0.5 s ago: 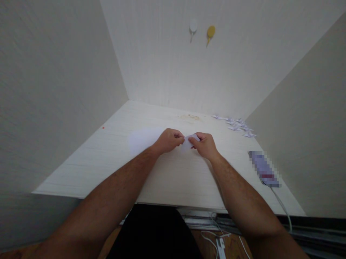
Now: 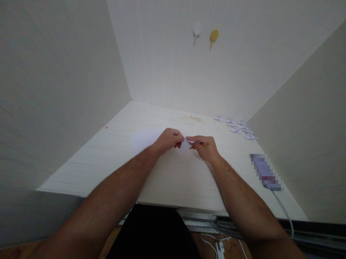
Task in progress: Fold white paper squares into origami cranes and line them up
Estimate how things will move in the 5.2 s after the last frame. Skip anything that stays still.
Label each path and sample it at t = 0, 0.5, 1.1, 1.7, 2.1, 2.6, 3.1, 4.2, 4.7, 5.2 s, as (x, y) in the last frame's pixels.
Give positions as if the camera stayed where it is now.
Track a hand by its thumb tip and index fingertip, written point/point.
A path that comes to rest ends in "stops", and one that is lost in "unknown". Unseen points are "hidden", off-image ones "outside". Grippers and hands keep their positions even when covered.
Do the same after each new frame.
folded white paper square: (187, 143) (184, 143) (185, 145) (185, 146) (185, 145) (187, 143) (187, 139) (189, 136) stops
left hand: (183, 140)/(182, 143) (185, 138)/(182, 139) (186, 139)/(183, 140) (186, 141)/(184, 144) (186, 140)/(184, 142) (185, 137)/(183, 139) (184, 133)/(182, 136) (190, 135)/(186, 137) (192, 137)/(187, 139) (192, 138)/(188, 141)
right hand: (191, 142)/(186, 139) (191, 144)/(186, 142) (191, 144)/(187, 142) (187, 142)/(190, 145) (188, 142)/(192, 145) (192, 141)/(195, 144) (193, 138)/(196, 141) (191, 139)/(190, 136) (189, 141)/(190, 138) (188, 139)/(192, 140)

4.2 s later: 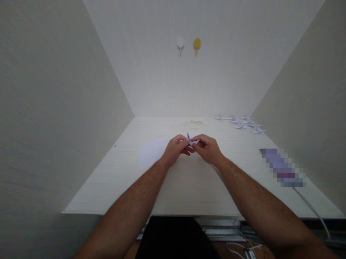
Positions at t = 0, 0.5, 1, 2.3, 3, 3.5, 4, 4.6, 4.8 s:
folded white paper square: (190, 141) (190, 141) (191, 141) (196, 144) (192, 148) stops
right hand: (193, 144)/(191, 142) (191, 146)/(192, 143) (190, 145)/(194, 145) (195, 145)/(193, 144) (193, 147)/(190, 144) (201, 141)/(198, 138) (246, 136)/(260, 132) (195, 141)/(196, 140) (192, 144)/(193, 143)

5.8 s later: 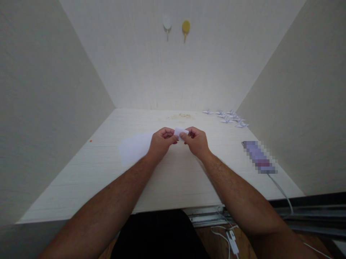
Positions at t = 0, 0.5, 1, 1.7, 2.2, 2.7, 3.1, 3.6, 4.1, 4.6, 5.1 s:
folded white paper square: (180, 134) (180, 135) (180, 137) (179, 138) (181, 137) (184, 137) (178, 139) (182, 142) (183, 141) (182, 140) (181, 137)
left hand: (180, 137)/(176, 135) (183, 136)/(178, 139) (182, 136)/(176, 139) (177, 133)/(176, 135) (182, 135)/(177, 140) (184, 142)/(179, 146) (179, 136)/(176, 139) (184, 141)/(180, 143) (182, 139)/(181, 143) (185, 144)/(181, 143) (182, 141)/(178, 144)

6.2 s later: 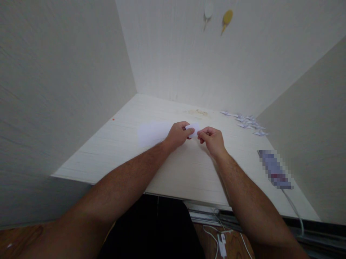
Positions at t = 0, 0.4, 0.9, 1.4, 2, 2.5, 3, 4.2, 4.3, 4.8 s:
folded white paper square: (193, 130) (194, 131) (195, 132) (197, 135) (203, 127) (202, 126) (200, 130) (203, 154) stops
left hand: (195, 131)/(192, 132) (196, 133)/(193, 132) (192, 129)/(196, 122) (195, 137)/(201, 129) (199, 133)/(203, 124) (202, 129)/(203, 126) (201, 127)/(203, 125) (199, 156)/(203, 154) (200, 158)/(203, 158) (204, 158)/(204, 156)
right hand: (197, 132)/(200, 136) (199, 131)/(201, 135) (200, 133)/(202, 136) (201, 131)/(203, 135) (210, 125)/(208, 126) (210, 127)/(208, 125) (206, 131)/(205, 128) (209, 154)/(209, 151) (213, 155)/(210, 152) (212, 154)/(209, 155)

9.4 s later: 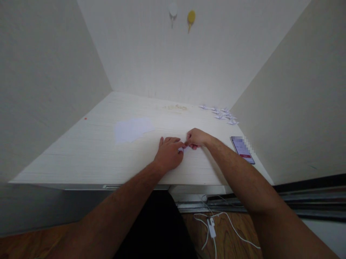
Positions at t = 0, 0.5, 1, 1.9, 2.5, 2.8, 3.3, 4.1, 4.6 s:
left hand: (180, 151)/(185, 148) (181, 152)/(186, 153) (180, 155)/(185, 155) (175, 153)/(183, 151) (178, 157)/(179, 154) (179, 157)/(182, 153) (182, 157)/(184, 151) (179, 159)/(184, 150) (179, 160)/(184, 150)

